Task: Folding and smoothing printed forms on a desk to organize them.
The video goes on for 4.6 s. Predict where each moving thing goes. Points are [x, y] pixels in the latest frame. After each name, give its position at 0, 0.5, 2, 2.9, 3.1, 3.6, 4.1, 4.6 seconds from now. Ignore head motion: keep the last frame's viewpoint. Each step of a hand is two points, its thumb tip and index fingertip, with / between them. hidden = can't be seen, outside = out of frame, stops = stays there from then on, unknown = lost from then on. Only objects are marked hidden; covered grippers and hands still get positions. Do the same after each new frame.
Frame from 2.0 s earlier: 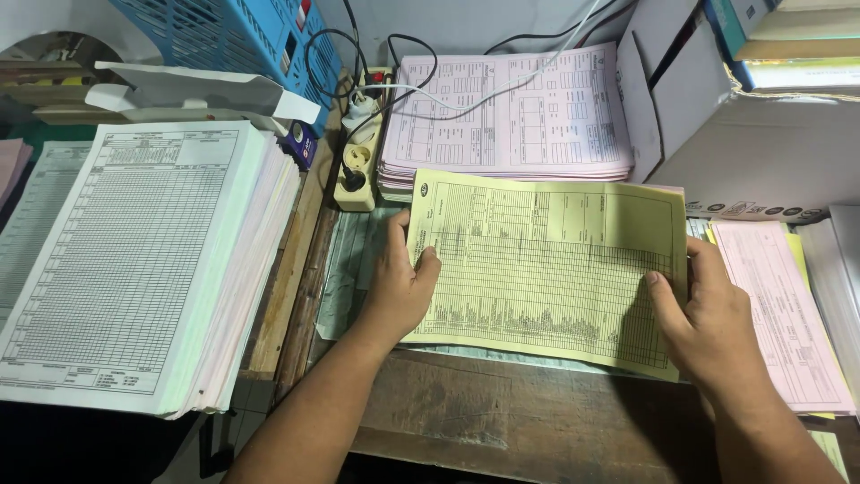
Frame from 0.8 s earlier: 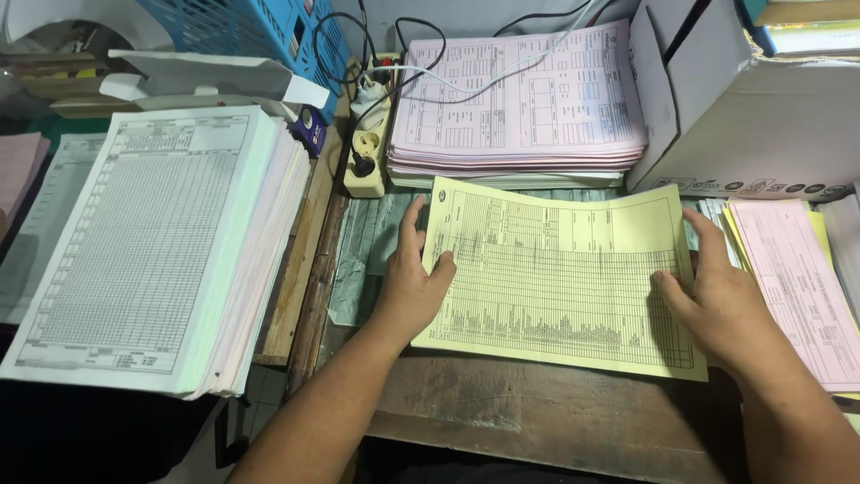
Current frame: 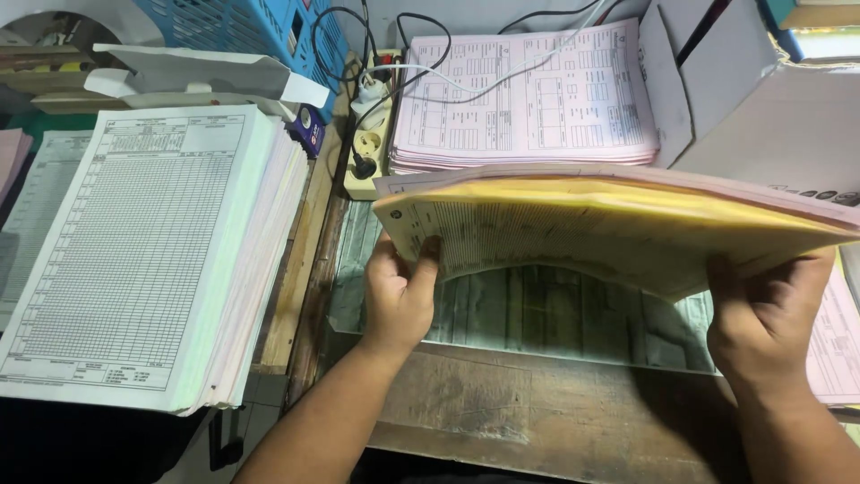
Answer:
stack of forms with yellow top sheet: [585, 226] [587, 222] [586, 296] stops
pink printed form: [833, 329] [833, 329] [833, 329] [833, 329] [814, 284] [690, 289] [612, 283] [592, 233]
left hand: [435, 245]/[430, 231] [437, 254]/[431, 239] [568, 325]/[564, 245] [577, 334]/[519, 229] [583, 319]/[521, 221] [588, 329]/[584, 268] [573, 301]/[568, 273] [541, 258]/[524, 258]
right hand: [715, 259]/[778, 217] [710, 257]/[727, 231] [570, 306]/[569, 245] [687, 259]/[695, 236] [745, 288]/[781, 288] [708, 318]/[709, 255] [633, 288]/[615, 263] [612, 294]/[612, 242]

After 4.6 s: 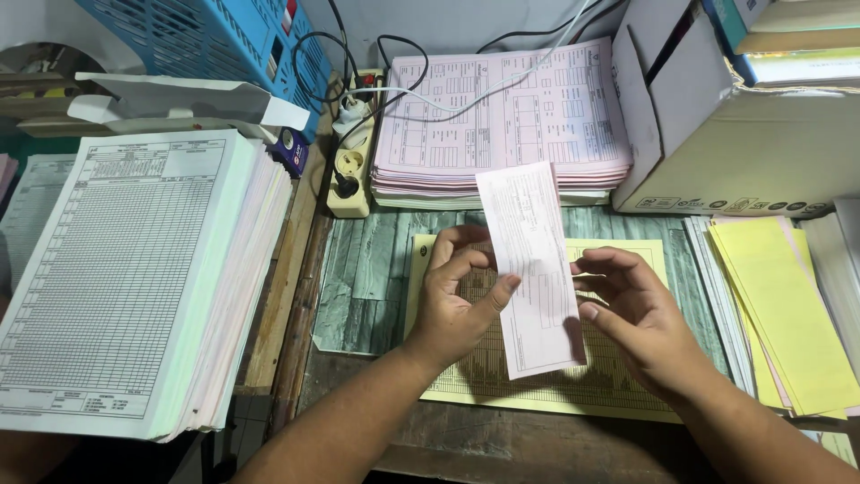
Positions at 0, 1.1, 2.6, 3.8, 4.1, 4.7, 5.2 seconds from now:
pink printed form: [532, 272] [588, 265] [543, 324] [537, 324] stops
left hand: [514, 279]/[498, 278] [508, 294]/[526, 278] [412, 315]/[417, 317] [408, 318]/[420, 314] [408, 316]/[421, 312] [443, 312]/[421, 314] [484, 330]/[485, 256]
right hand: [586, 312]/[585, 260] [634, 302]/[635, 297] [679, 334]/[639, 321] [655, 328]/[632, 329] [656, 328]/[634, 326] [634, 316]/[617, 280] [575, 330]/[575, 263]

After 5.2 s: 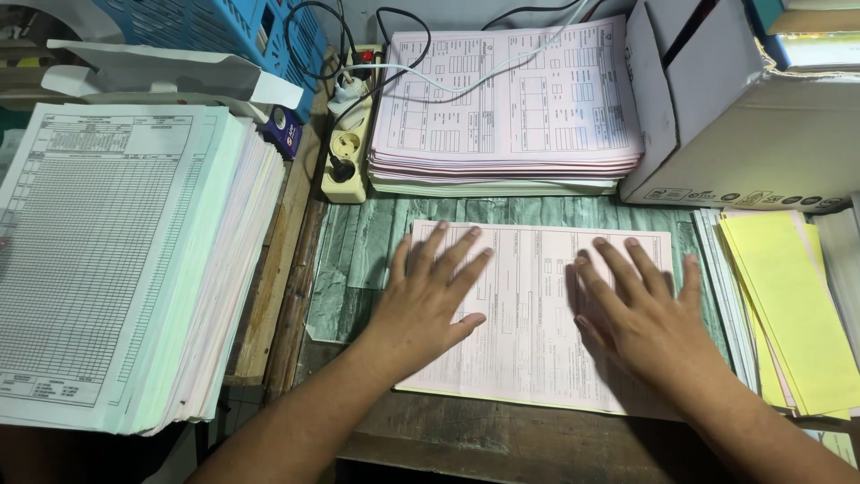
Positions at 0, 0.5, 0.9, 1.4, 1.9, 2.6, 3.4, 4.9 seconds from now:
left hand: [484, 321]/[488, 244] [532, 343]/[520, 293] [540, 356]/[508, 260] [508, 323]/[450, 237] [480, 270]/[451, 222] [470, 271]/[449, 229] [474, 281]/[446, 225] [494, 267]/[462, 225]
right hand: [579, 323]/[582, 253] [544, 317]/[545, 291] [528, 326]/[556, 254] [570, 326]/[607, 252] [571, 327]/[605, 252] [567, 326]/[603, 260] [567, 326]/[603, 259] [578, 273]/[595, 225]

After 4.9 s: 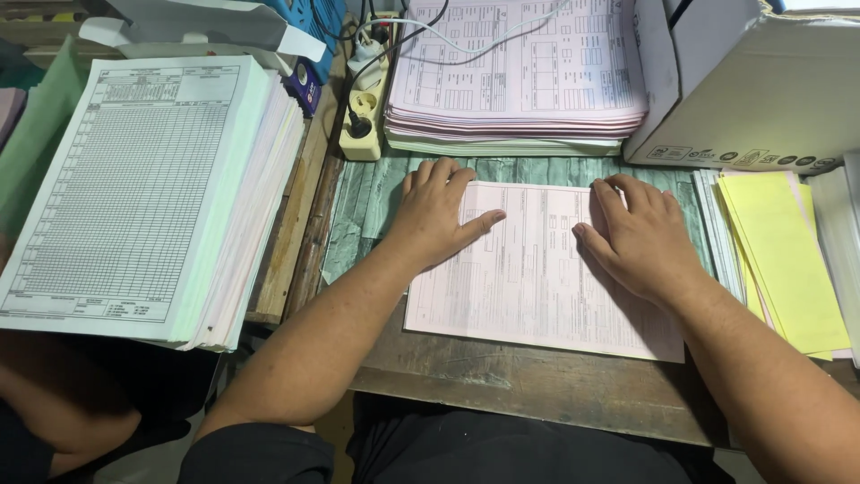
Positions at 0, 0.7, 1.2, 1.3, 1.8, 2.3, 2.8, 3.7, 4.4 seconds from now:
pink printed form: [543, 266] [541, 272] [544, 280] [544, 283] [541, 298] stops
left hand: [501, 215]/[471, 180] [502, 221]/[470, 189] [504, 233]/[470, 197] [503, 235]/[471, 199] [506, 244]/[471, 205] [529, 262]/[489, 189] [529, 257]/[484, 200] [505, 317]/[480, 231] [534, 309]/[509, 235]
right hand: [580, 227]/[596, 184] [583, 226]/[601, 192] [584, 226]/[602, 197] [584, 231]/[602, 201] [580, 242]/[603, 213] [570, 254]/[584, 198] [570, 251]/[582, 196] [564, 311]/[598, 247] [547, 300]/[568, 237]

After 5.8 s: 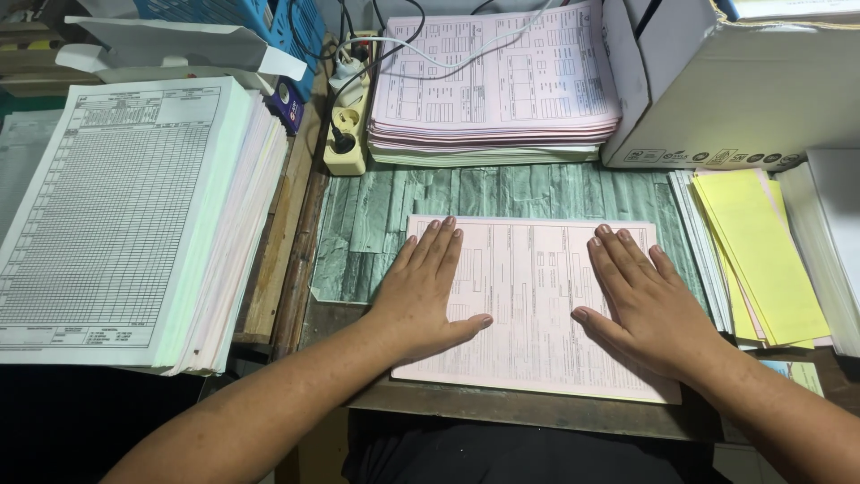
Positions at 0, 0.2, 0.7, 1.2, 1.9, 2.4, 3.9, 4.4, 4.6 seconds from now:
yellow printed form with flower logo: [763, 254] [763, 254] [763, 254] [753, 256] [640, 264] [547, 242] [560, 253] [581, 207] [563, 268]
left hand: [491, 321]/[459, 237] [524, 315]/[496, 226] [526, 323]/[501, 236] [441, 202]/[447, 184] [528, 240]/[519, 248] [519, 241]/[530, 228] [503, 212]/[501, 229] [434, 176]/[440, 164] [420, 258]/[431, 243]
right hand: [574, 313]/[588, 245] [549, 294]/[557, 235] [536, 308]/[550, 242] [712, 216]/[741, 187] [703, 284]/[707, 220] [588, 224]/[595, 204] [589, 219]/[579, 213] [732, 178]/[721, 168] [686, 252]/[668, 238]

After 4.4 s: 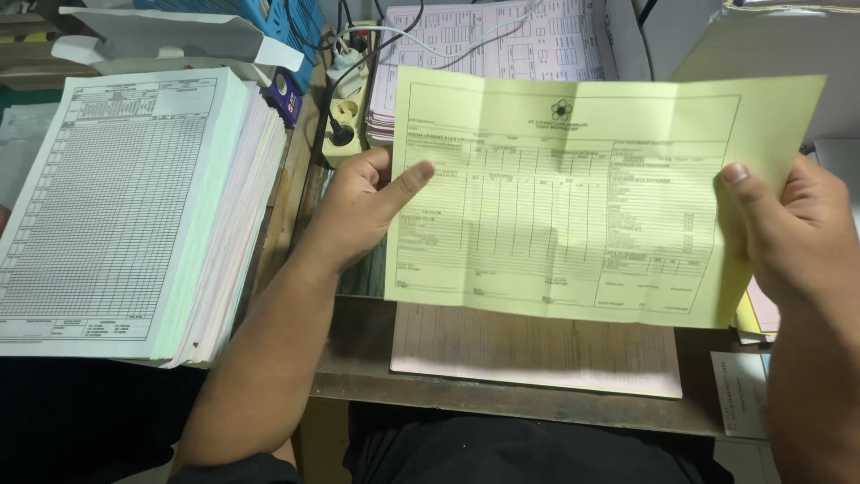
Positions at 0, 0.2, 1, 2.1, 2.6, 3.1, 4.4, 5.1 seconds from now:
yellow printed form with flower logo: [580, 199] [562, 261] [537, 296] stops
left hand: [430, 168]/[438, 155] [417, 251]/[429, 236] [421, 289]/[439, 243] [542, 363]/[536, 255] [529, 354]/[520, 250] [530, 296]/[489, 210] [534, 336]/[500, 239] [499, 276]/[456, 215]
right hand: [736, 168]/[724, 158] [689, 245]/[670, 230] [639, 290]/[669, 234] [539, 302]/[530, 232] [529, 316]/[524, 241] [531, 313]/[527, 238] [542, 309]/[554, 231] [575, 271]/[580, 227]

